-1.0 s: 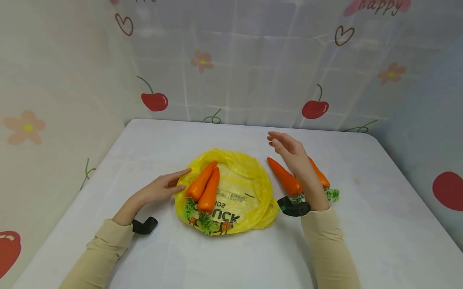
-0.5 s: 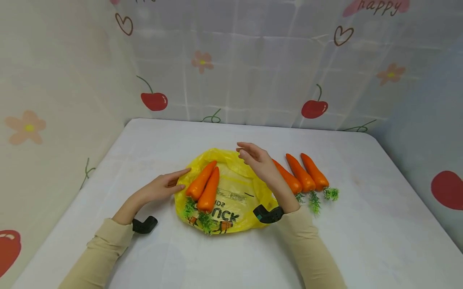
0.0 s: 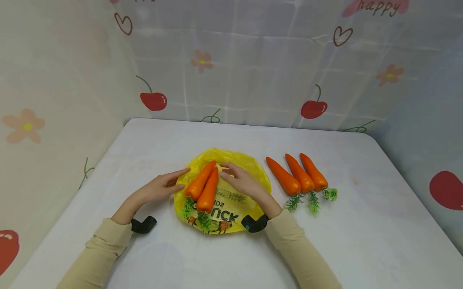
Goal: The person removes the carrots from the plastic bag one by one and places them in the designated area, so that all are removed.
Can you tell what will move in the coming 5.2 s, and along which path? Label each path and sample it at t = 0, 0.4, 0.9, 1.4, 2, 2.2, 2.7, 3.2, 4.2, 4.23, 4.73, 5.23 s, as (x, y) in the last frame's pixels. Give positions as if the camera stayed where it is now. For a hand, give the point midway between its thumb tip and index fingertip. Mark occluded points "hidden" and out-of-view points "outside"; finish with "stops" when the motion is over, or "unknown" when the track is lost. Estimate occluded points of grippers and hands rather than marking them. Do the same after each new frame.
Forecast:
orange carrot with green leaves: (208, 195) (208, 195) (207, 195) (205, 196) (205, 197) (206, 196) (212, 188) (219, 181) (229, 172) (230, 171) (242, 161) (267, 150)
right hand: (221, 169) (215, 175) (213, 175) (210, 176) (210, 176) (211, 175) (217, 171) (225, 166) (237, 157) (238, 156) (252, 147) (280, 137)

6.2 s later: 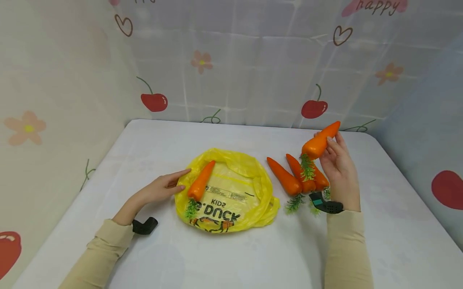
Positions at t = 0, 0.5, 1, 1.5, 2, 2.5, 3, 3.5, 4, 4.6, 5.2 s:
orange carrot with green leaves: (320, 143) (336, 154) (350, 163) (339, 171) (335, 171) (331, 176) stops

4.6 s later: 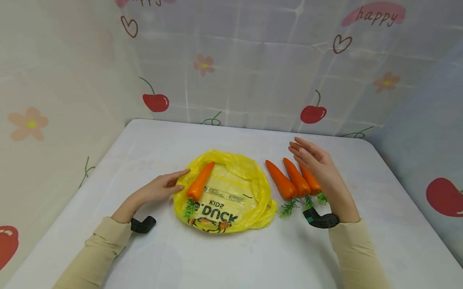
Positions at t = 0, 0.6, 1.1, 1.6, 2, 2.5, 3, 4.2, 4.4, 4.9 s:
orange carrot with green leaves: (200, 184) (200, 184) (200, 184) (200, 184) (198, 183) (196, 183) (198, 180) (197, 194) stops
right hand: (298, 145) (243, 147) (222, 157) (213, 170) (208, 175) (203, 175) (208, 171) (197, 187) (197, 187) (202, 184)

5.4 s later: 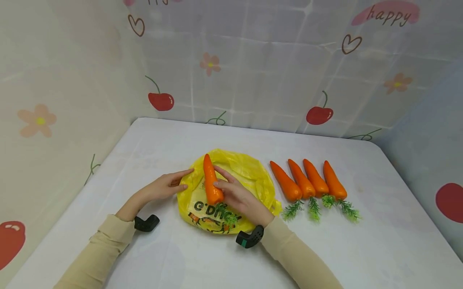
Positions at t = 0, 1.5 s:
orange carrot with green leaves: (212, 182) (253, 159)
right hand: (216, 174) (258, 150)

